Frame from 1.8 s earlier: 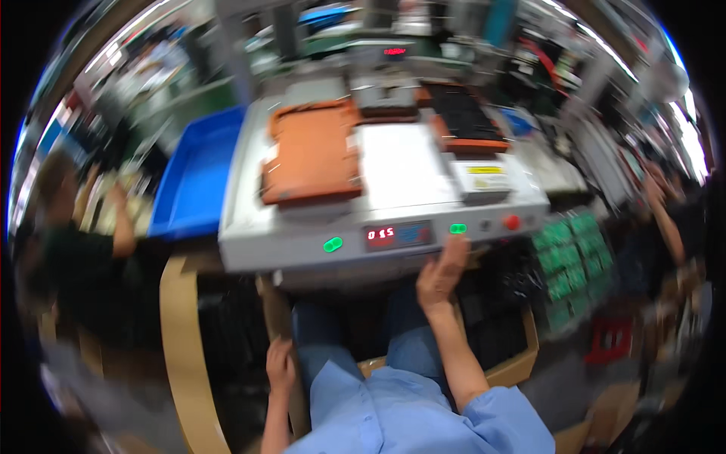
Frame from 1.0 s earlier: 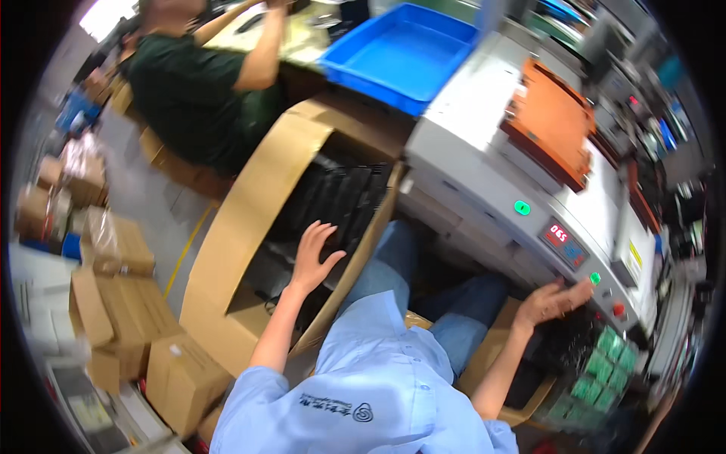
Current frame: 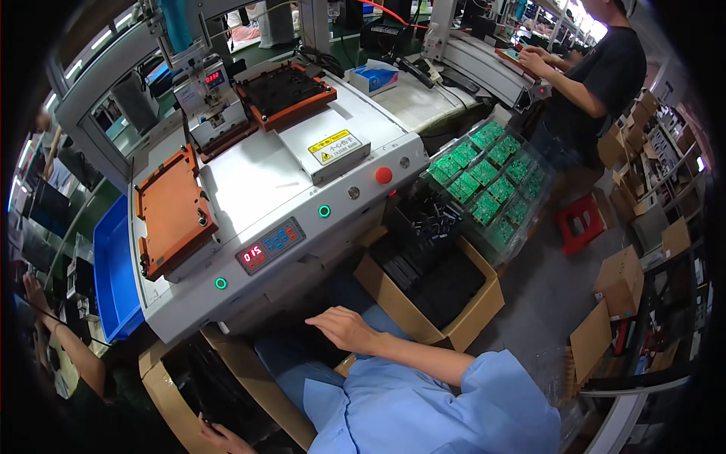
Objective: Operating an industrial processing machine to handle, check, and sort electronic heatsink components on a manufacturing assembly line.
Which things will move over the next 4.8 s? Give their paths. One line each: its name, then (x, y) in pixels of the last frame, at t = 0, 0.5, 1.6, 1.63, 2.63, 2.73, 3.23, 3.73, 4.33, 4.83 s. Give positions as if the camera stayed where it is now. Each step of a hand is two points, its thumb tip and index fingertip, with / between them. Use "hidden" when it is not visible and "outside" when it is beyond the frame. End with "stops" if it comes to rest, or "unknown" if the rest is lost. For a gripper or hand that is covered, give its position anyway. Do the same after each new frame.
black finned heatsink panel: (195, 401) (209, 395) (321, 357) (320, 354) (314, 348) (316, 341) (307, 336) (321, 331) (327, 349) (322, 348)
small bluish plastic insert: hidden hidden hidden hidden hidden (395, 228) (326, 308) (335, 303) (344, 333) (339, 330)
left hand: (212, 423)/(202, 417) (233, 440)/(217, 433) (332, 382)/(335, 352) (331, 378)/(329, 351) (308, 359)/(297, 343) (312, 354)/(302, 337) (317, 352)/(304, 335) (320, 358)/(300, 336) (310, 355)/(307, 343) (306, 355)/(302, 343)
right hand: (322, 327)/(312, 321) (303, 331)/(291, 332) (332, 321)/(320, 320) (335, 318)/(322, 316) (429, 209)/(430, 200) (405, 234)/(404, 224) (336, 315)/(333, 307) (332, 314)/(333, 304) (388, 324)/(378, 314) (431, 306)/(442, 279)

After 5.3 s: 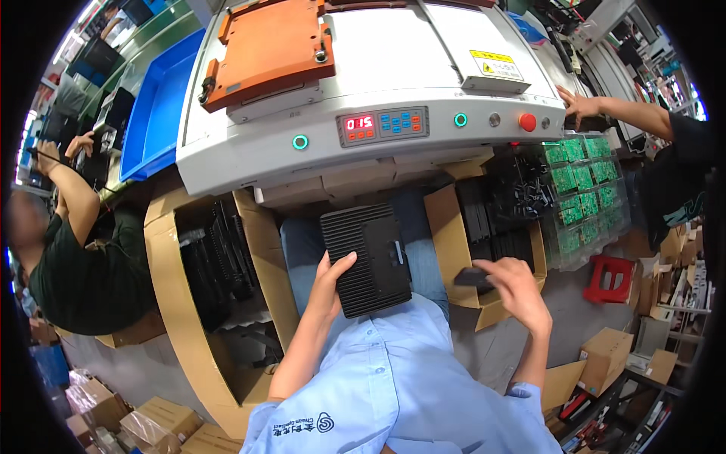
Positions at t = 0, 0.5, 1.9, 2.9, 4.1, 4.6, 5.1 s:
black finned heatsink panel: (365, 259) (361, 282) (310, 10) (281, 41) (266, 37) (265, 8) (265, 8)
small black cover plate: (473, 278) (385, 285) hidden hidden hidden hidden hidden
left hand: (349, 254)/(348, 241) (349, 260)/(361, 249) (215, 144)/(216, 104) (340, 95)/(310, 38) (319, 96)/(295, 50) (309, 175)/(294, 145) (298, 181)/(283, 162)
right hand: (498, 281)/(483, 265) (378, 290)/(361, 257) outside outside (321, 66)/(322, 52) (435, 120)/(443, 97) (526, 46)/(525, 57)

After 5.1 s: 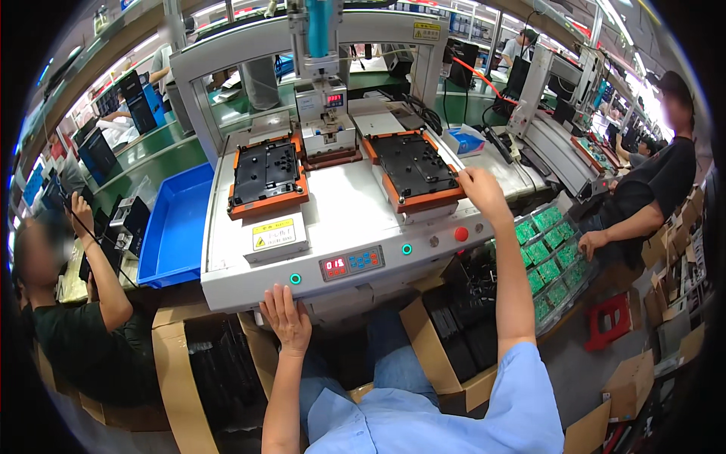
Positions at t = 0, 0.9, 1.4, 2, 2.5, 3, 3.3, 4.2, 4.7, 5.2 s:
black finned heatsink panel: (413, 162) (413, 161) (482, 138) hidden hidden hidden hidden (496, 176) hidden hidden
black finned heatsink panel: hidden hidden hidden hidden hidden (221, 353) (200, 359) (386, 381) (387, 373) (387, 362)
clear tray of small black parts: (484, 282) (484, 282) (484, 282) (484, 282) (484, 282) (484, 282) (484, 282) (484, 278) (508, 352) (495, 337)
left hand: (296, 303)/(285, 289) (295, 300)/(283, 288) (291, 304)/(281, 291) (306, 300)/(300, 280) (259, 364)/(232, 353) (229, 371)/(218, 363) (207, 380)/(197, 372) (363, 403)/(378, 391) (360, 389)/(374, 382) (371, 386)/(377, 381)
right hand: (461, 167)/(463, 174) (424, 157)/(443, 163) (503, 142)/(501, 141) (513, 175)/(508, 172) (541, 222)/(538, 211) (486, 310)/(480, 310) (468, 343)/(468, 344) (517, 278)/(519, 276) (543, 351)/(541, 343) (531, 329)/(539, 319)

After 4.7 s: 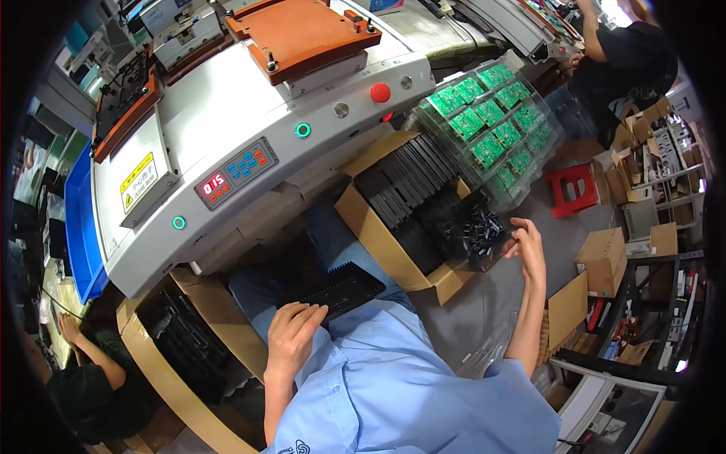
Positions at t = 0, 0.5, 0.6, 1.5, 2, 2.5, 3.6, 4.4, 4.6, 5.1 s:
black finned heatsink panel: (335, 293) (327, 283) (330, 276) (291, 274) (288, 270) (298, 273) (294, 290) (309, 274) (300, 276) (299, 275)
clear tray of small black parts: (474, 232) (454, 217) (446, 222) (440, 226) stops
small bluish plastic insert: hidden hidden hidden hidden hidden hidden hidden (346, 239) (326, 239) (321, 245)
left hand: (311, 321)/(322, 310) (318, 317)/(322, 311) (330, 318)/(330, 314) (290, 306)/(281, 287) (288, 303)/(283, 287) (249, 325)/(252, 287) (278, 297)/(274, 281) (300, 286)/(296, 271) (298, 288)/(291, 272) (305, 290)/(295, 270)
right hand: (516, 229)/(511, 218) (498, 205)/(505, 192) (474, 210)/(469, 198) (329, 261)/(333, 238) (329, 258)/(332, 231) (333, 238)/(324, 218) (455, 195)/(463, 192) (363, 243)/(358, 232) (337, 248)/(336, 237) (331, 251)/(332, 243)

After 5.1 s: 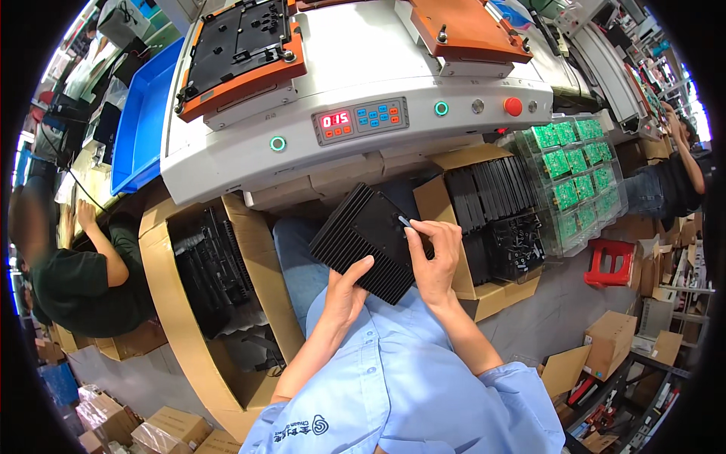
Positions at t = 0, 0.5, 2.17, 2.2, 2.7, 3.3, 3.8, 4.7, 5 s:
black finned heatsink panel: (368, 243) (373, 255) (360, 262) (360, 263) (361, 262) (363, 262) (360, 258) (356, 266) (356, 275)
small bluish plastic insert: (404, 221) (402, 239) (385, 241) (385, 242) (386, 242) (389, 243) (389, 246) hidden hidden
small black cover plate: hidden hidden (494, 169) (496, 169) (499, 168) (515, 167) (524, 172) (366, 300) (364, 305)
left hand: (370, 259)/(363, 237) (367, 265)/(362, 243) (353, 264)/(352, 250) (352, 264)/(351, 250) (352, 263)/(349, 249) (350, 261)/(350, 247) (342, 242)/(349, 237) (362, 224)/(373, 231) (361, 228)/(374, 236)
right hand: (410, 232)/(416, 224) (402, 243)/(401, 233) (511, 168)/(512, 167) (512, 168)/(513, 166) (496, 189)/(514, 163) (509, 184)/(531, 160) (520, 187)/(536, 168) (408, 292)/(365, 284) (406, 306)/(363, 290)

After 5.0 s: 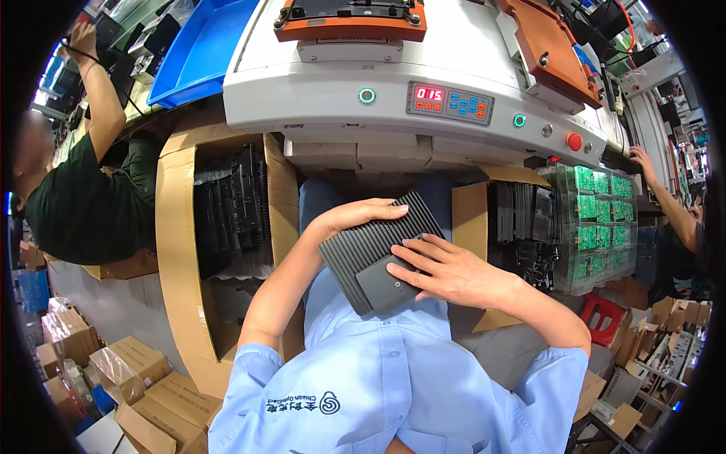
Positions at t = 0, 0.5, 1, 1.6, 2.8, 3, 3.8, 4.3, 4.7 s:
black finned heatsink panel: (381, 252) (381, 257) (384, 257) (375, 192) (534, 48) (528, 41) (537, 52) stops
left hand: (407, 206)/(414, 218) (408, 211)/(414, 223) (400, 205)/(409, 223) (363, 214)/(367, 184) (291, 227)/(294, 215) (296, 235)/(298, 223) (293, 242)/(299, 237) stops
right hand: (426, 295)/(395, 266) (426, 297)/(399, 273) (414, 294)/(394, 268) (440, 187)/(421, 186) (566, 48)/(564, 49) (561, 46)/(563, 45) (551, 20)/(557, 29) (550, 24)/(558, 29) (561, 27)/(564, 28)

